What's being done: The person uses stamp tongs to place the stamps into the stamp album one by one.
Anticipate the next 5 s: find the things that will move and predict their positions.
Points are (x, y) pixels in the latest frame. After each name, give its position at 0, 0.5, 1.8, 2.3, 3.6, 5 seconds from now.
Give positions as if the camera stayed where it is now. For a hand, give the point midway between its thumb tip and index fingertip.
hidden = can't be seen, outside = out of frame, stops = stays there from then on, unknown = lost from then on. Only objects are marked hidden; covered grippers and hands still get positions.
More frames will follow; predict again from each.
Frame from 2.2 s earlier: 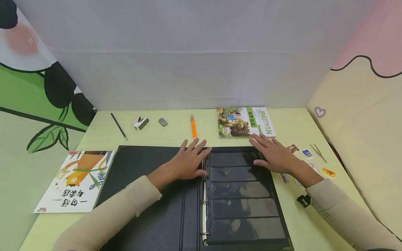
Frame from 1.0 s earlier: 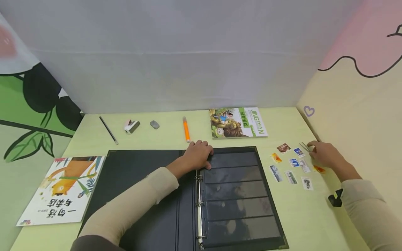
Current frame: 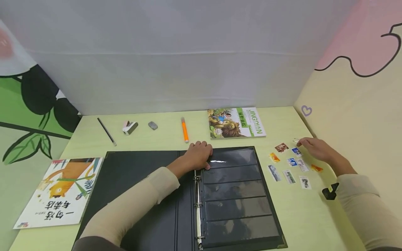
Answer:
metal stamp tongs: (298, 142) (291, 144) (287, 143) (267, 132) (219, 151) (278, 151)
red-brown stamp: (281, 148) (281, 148) (279, 147) (258, 137) (217, 161) (218, 161)
right hand: (292, 143) (286, 145) (282, 143) (262, 132) (214, 150) (273, 152)

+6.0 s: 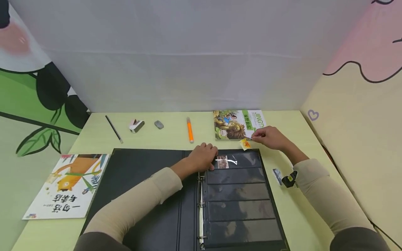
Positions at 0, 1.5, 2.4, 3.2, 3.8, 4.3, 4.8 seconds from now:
metal stamp tongs: (251, 139) (241, 154) (240, 156) (244, 157) (252, 142) (273, 155) (289, 171)
yellow-orange stamp: (246, 144) (239, 162) (241, 163) (244, 166) (242, 162) stops
left hand: (210, 161) (210, 161) (210, 161) (212, 162) (211, 160) (211, 159) (211, 171)
right hand: (246, 139) (235, 153) (235, 153) (238, 156) (247, 142) (268, 155) (284, 170)

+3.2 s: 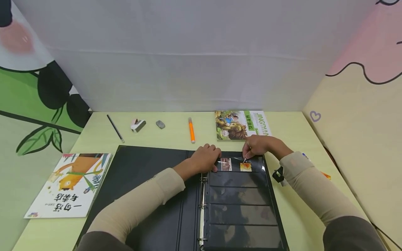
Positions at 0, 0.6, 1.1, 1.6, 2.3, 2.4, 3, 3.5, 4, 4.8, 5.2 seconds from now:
metal stamp tongs: (246, 158) (254, 143) (275, 156) (290, 173) (285, 175) (285, 175) (289, 165) (275, 152) (239, 150) (231, 168) (230, 168)
long blue-grey stamp: (280, 177) (280, 177) (280, 177) (280, 177) (277, 177) (276, 177) (280, 169) (266, 155) (232, 156) (227, 178) (227, 179)
left hand: (213, 162) (212, 161) (213, 159) (213, 171) (212, 176) stops
right hand: (240, 157) (249, 143) (270, 156) (286, 172) (280, 175) (279, 174) (284, 165) (270, 151) (235, 150) (224, 167) (224, 167)

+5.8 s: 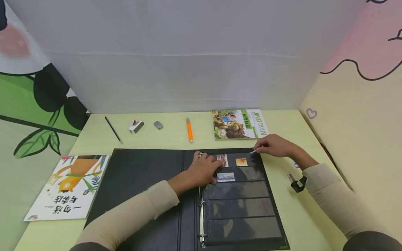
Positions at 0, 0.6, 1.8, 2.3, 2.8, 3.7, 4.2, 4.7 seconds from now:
metal stamp tongs: (254, 151) (297, 156) (288, 151) (255, 150) (250, 161) (256, 163) (252, 160) (251, 165)
blue and white stamp: (295, 165) (295, 165) (281, 157) (248, 157) (245, 171) (250, 174) stops
right hand: (249, 151) (291, 157) (282, 151) (250, 150) (244, 161) (251, 162) (247, 160) (246, 163)

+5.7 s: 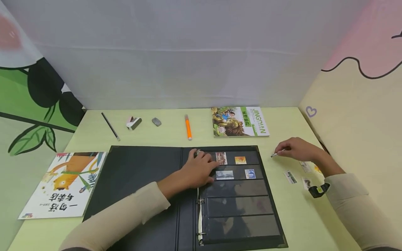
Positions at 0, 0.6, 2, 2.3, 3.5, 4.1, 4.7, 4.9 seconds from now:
metal stamp tongs: (276, 153) (298, 170) (259, 154) (243, 161) (238, 165) (227, 181) (233, 171) (242, 165)
green and white stamp: (291, 177) (291, 177) (251, 161) (239, 169) (232, 174) (225, 191) stops
left hand: (211, 172) (211, 186) stops
right hand: (270, 154) (293, 170) (253, 155) (236, 162) (231, 166) (220, 180) (225, 172) (237, 164)

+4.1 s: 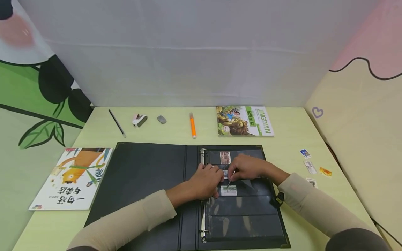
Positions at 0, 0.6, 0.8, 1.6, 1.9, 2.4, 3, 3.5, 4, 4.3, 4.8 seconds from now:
metal stamp tongs: (231, 180) (237, 170) (246, 165) (312, 157) (314, 156) (304, 154) (263, 166) (256, 177) (258, 179) (256, 178) (256, 177)
dark blue stamp: (305, 153) (305, 153) (305, 153) (305, 153) (305, 153) (293, 152) (253, 170) (252, 187) stops
right hand: (224, 179) (229, 171) (241, 164) (307, 158) (310, 157) (297, 154) (257, 166) (251, 176) (254, 177) (251, 177) (250, 176)

